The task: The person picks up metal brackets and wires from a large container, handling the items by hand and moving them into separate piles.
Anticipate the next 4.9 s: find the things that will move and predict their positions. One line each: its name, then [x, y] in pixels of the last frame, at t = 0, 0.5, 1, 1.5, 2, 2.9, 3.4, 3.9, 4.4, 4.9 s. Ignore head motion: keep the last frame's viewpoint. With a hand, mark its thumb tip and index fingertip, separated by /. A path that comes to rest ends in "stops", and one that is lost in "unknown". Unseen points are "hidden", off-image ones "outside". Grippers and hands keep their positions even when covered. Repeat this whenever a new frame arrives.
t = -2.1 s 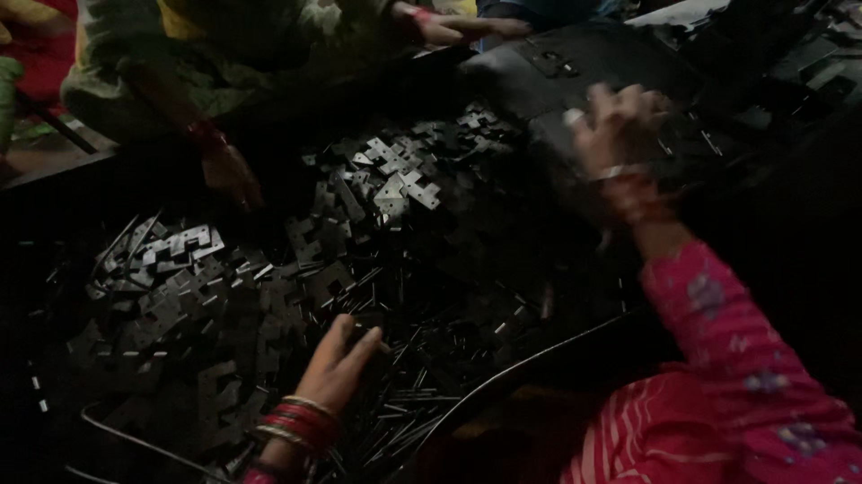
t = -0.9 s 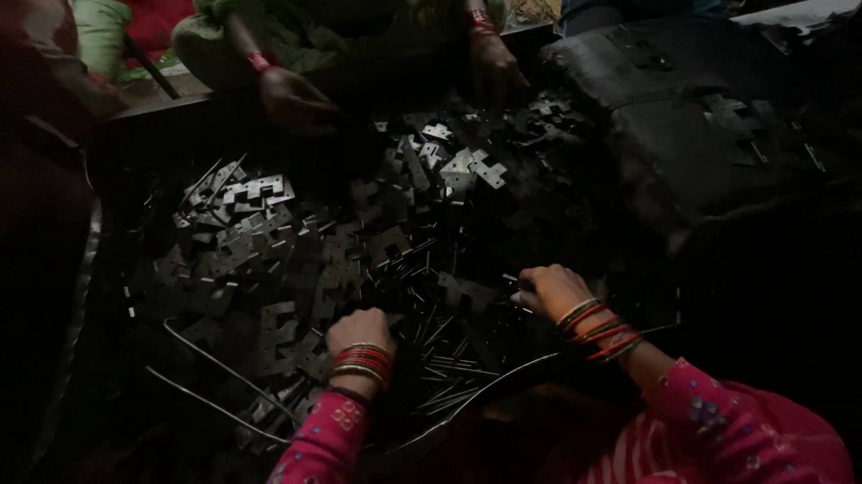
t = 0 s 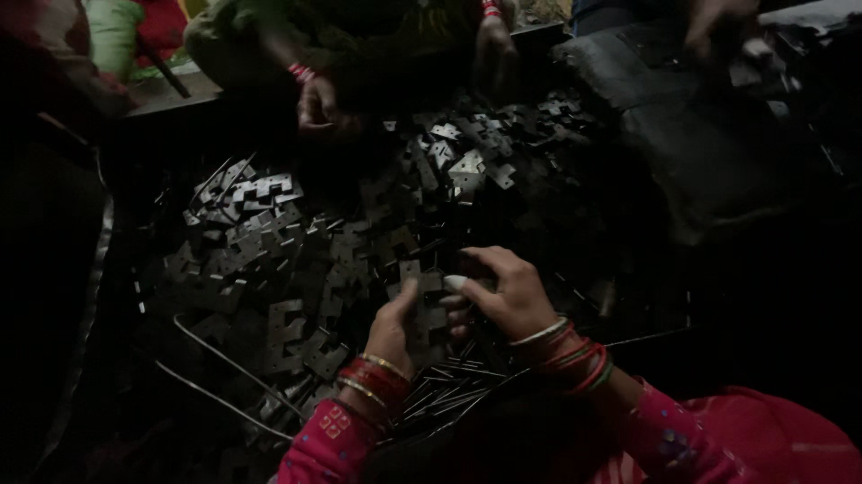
notched metal hinge plate: [438, 307] [463, 308] [468, 304] [674, 92] [694, 105] hidden hidden hidden hidden hidden
notched metal hinge plate: [419, 307] [454, 309] [461, 307] [662, 95] [682, 107] hidden hidden hidden hidden hidden
notched metal hinge plate: hidden hidden hidden hidden hidden [511, 245] [479, 278] [443, 307] [482, 281] [630, 136]
notched metal hinge plate: hidden hidden hidden [377, 290] [427, 280] [414, 297] [407, 290] [427, 307] [474, 284] [620, 138]
left hand: [400, 273]/[444, 279] [441, 275]/[444, 279] [286, 305]/[275, 298] [382, 277]/[375, 266] [431, 302]/[442, 265] [434, 308]/[433, 297] [404, 275]/[432, 274] [416, 272]/[442, 274] [327, 316]/[307, 308] [376, 285]/[362, 278]
right hand: [451, 280]/[463, 249] [475, 310]/[468, 303] [476, 307]/[478, 307] [672, 97]/[687, 93] [521, 241]/[529, 234] [525, 249]/[528, 229] [481, 276]/[481, 265] [469, 303]/[465, 289] [492, 289]/[484, 286] [644, 154]/[655, 141]

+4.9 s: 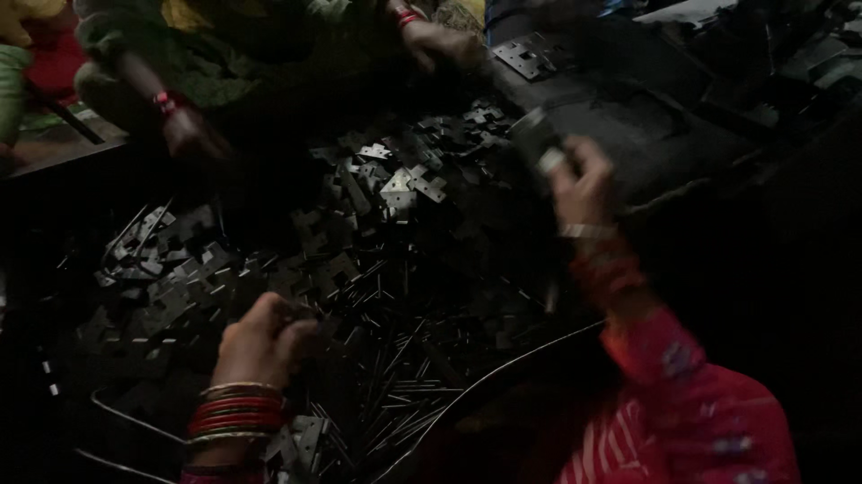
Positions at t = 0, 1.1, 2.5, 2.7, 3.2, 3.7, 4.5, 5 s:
notched metal hinge plate: [541, 142] [611, 118] hidden hidden hidden hidden hidden hidden
notched metal hinge plate: [533, 145] [601, 121] hidden hidden hidden hidden hidden hidden
notched metal hinge plate: hidden hidden [419, 322] [382, 342] [385, 333] [405, 323] [528, 191] [605, 108]
notched metal hinge plate: [307, 329] [291, 312] [364, 339] [368, 348] [376, 335] [398, 326] [519, 194] [595, 112]
notched metal hinge plate: hidden hidden hidden hidden hidden hidden [288, 314] [355, 344]
left hand: [307, 327]/[293, 321] [324, 295]/[336, 305] [379, 319]/[393, 320] [347, 303]/[403, 317] [377, 299]/[404, 315] [303, 313]/[285, 309] [238, 283]/[294, 287] [346, 299]/[370, 322]
right hand: [556, 159]/[564, 145] [461, 252]/[490, 237] [436, 286]/[428, 292] [396, 302]/[391, 301] [403, 345]/[403, 330] [423, 329]/[426, 316] [595, 101]/[632, 91] [452, 271]/[461, 261]

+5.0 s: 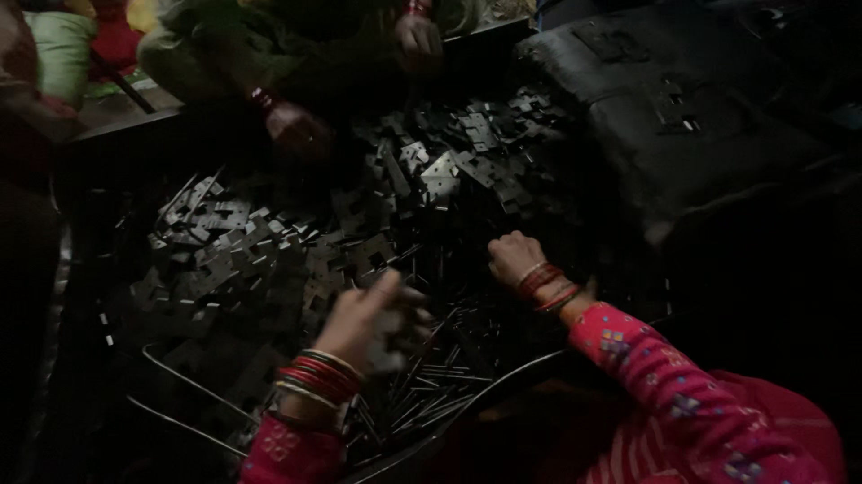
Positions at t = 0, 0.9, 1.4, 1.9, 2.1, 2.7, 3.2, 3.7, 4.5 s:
notched metal hinge plate: hidden hidden [460, 281] [419, 320] [432, 326] [439, 315] [444, 308] [480, 238] [684, 105]
notched metal hinge plate: [391, 329] [394, 303] [352, 301] [399, 321] [422, 327] [430, 319] [435, 312] [472, 241] [671, 108]
left hand: [385, 284]/[406, 309] [398, 319]/[390, 313] [372, 268]/[384, 278] [388, 279]/[421, 285] [408, 278]/[443, 290] [359, 305]/[333, 280] [416, 335]/[412, 311] [384, 341]/[382, 333] [434, 321]/[442, 302]
right hand: [487, 265]/[496, 256] [470, 318]/[454, 303] [470, 275]/[473, 280] [452, 303]/[452, 294] [446, 332]/[444, 316] [452, 322]/[450, 316] [456, 315]/[454, 304] [499, 257]/[504, 239] [543, 204]/[561, 204]

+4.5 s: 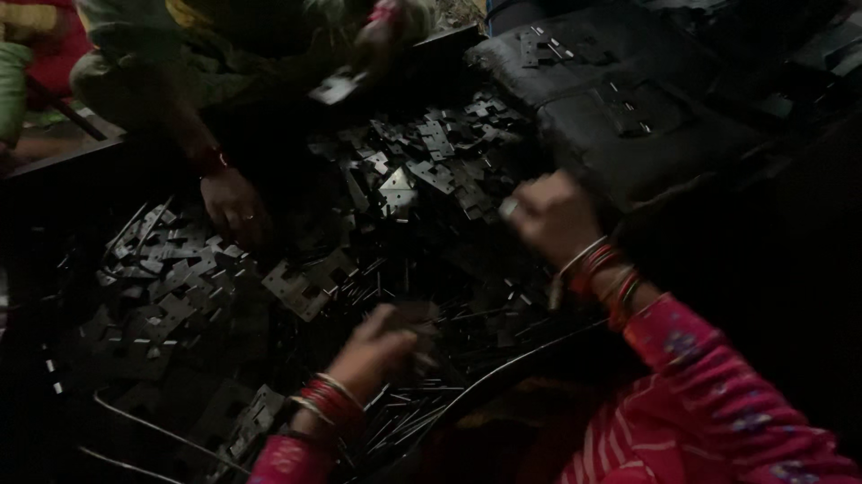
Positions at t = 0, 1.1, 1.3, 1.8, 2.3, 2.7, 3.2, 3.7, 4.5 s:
notched metal hinge plate: hidden hidden [466, 307] [396, 330] [403, 326] [431, 285] [555, 178] [711, 130] [671, 105]
notched metal hinge plate: [415, 329] [330, 298] [311, 306] [384, 331] [395, 327] [424, 287] [546, 180] [702, 133] [659, 108]
notched metal hinge plate: hidden hidden hidden hidden hidden hidden [302, 303] [366, 321] [429, 333]
left hand: [407, 335]/[415, 315] [353, 301]/[343, 286] [297, 274]/[322, 274] [361, 292]/[408, 307] [375, 287]/[412, 294] [388, 346]/[370, 325] [280, 272]/[307, 275] [349, 282]/[378, 288] [435, 324]/[444, 345]
right hand: [510, 210]/[528, 210] [468, 315]/[443, 289] [464, 319]/[456, 287] [400, 317]/[407, 309] [417, 337]/[412, 324] [443, 301]/[440, 290] [567, 192]/[573, 174] [717, 126]/[728, 121] [516, 249]/[527, 234]

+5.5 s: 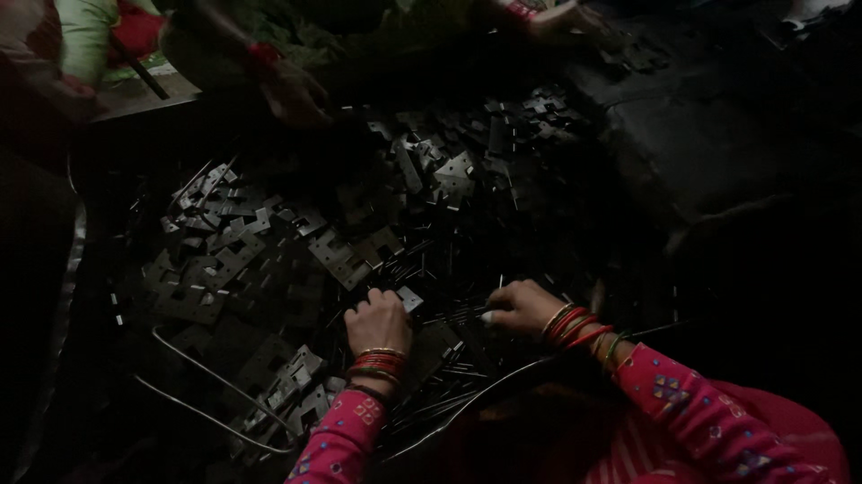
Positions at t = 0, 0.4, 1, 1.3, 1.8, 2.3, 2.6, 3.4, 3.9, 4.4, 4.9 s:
notched metal hinge plate: hidden [515, 294] [456, 311] [450, 315] [478, 288] [660, 90] hidden hidden hidden hidden hidden
notched metal hinge plate: [407, 300] [394, 292] [438, 316] [442, 315] [470, 290] [649, 92] hidden hidden hidden hidden hidden
notched metal hinge plate: hidden hidden hidden hidden hidden hidden hidden hidden [532, 306] [535, 293] [506, 294]
notched metal hinge plate: hidden hidden hidden hidden hidden [404, 268] [443, 303] [400, 297] [407, 317] [375, 283] [390, 289]
left hand: [393, 311]/[386, 307] [392, 262]/[407, 267] [419, 275]/[461, 288] [433, 277]/[463, 281] [403, 329]/[398, 320] [394, 259]/[395, 259] [431, 277]/[443, 296] [394, 314]/[386, 312] [387, 322]/[391, 314] [387, 277]/[392, 279] [409, 272]/[409, 294]
right hand: [488, 319]/[487, 297] [510, 295]/[511, 279] [465, 289]/[459, 285] [465, 322]/[458, 315] [487, 291]/[485, 288] [667, 98]/[685, 90] [626, 124]/[658, 106] [539, 336]/[536, 304] [531, 324]/[531, 306] [524, 272]/[519, 281] [498, 277]/[501, 244]

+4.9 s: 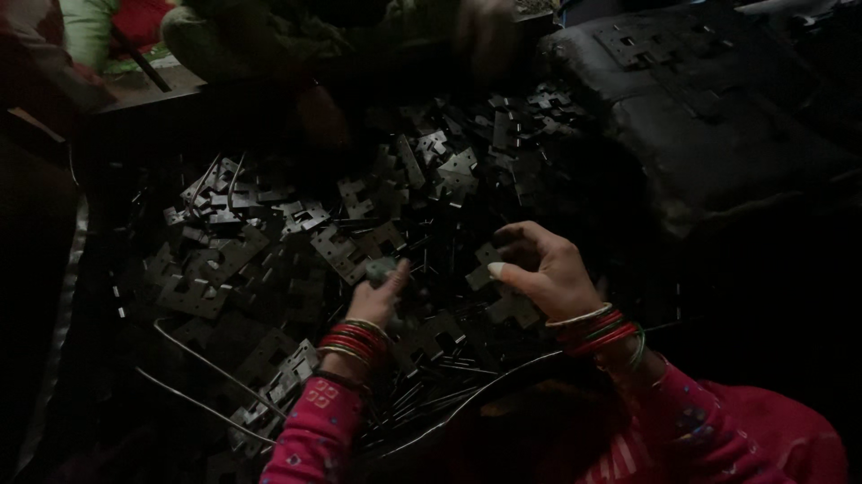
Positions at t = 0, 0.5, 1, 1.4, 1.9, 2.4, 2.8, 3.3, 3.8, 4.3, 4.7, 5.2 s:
notched metal hinge plate: [500, 285] [443, 298] [445, 310] [445, 293] [538, 176] [624, 132] [698, 95] hidden hidden hidden hidden hidden
notched metal hinge plate: [384, 282] [430, 306] [432, 308] [436, 296] [528, 178] [612, 135] [685, 97] hidden hidden hidden hidden hidden
notched metal hinge plate: hidden hidden hidden hidden hidden hidden hidden hidden hidden [521, 264] [460, 306] [445, 302]
notched metal hinge plate: hidden hidden hidden hidden hidden [407, 280] [412, 287] [411, 303] [410, 314] [414, 292] [445, 315] [432, 302]
left hand: [405, 267]/[404, 288] [412, 269]/[456, 281] [413, 269]/[451, 286] [387, 249]/[437, 266] [418, 323]/[404, 294] [415, 266]/[417, 271] [417, 272]/[430, 273] [403, 336]/[399, 337] [401, 322]/[395, 321] [431, 277]/[442, 269] [421, 277]/[458, 284] [412, 270]/[441, 275]
right hand: [493, 269]/[496, 236] [434, 291]/[439, 252] [458, 321]/[455, 303] [467, 307]/[465, 294] [546, 202]/[559, 188] [662, 101]/[717, 73] [553, 293]/[567, 280] [536, 260]/[540, 252] [518, 299]/[518, 276] [524, 247]/[518, 242] [455, 287]/[457, 273] [450, 317]/[449, 292]

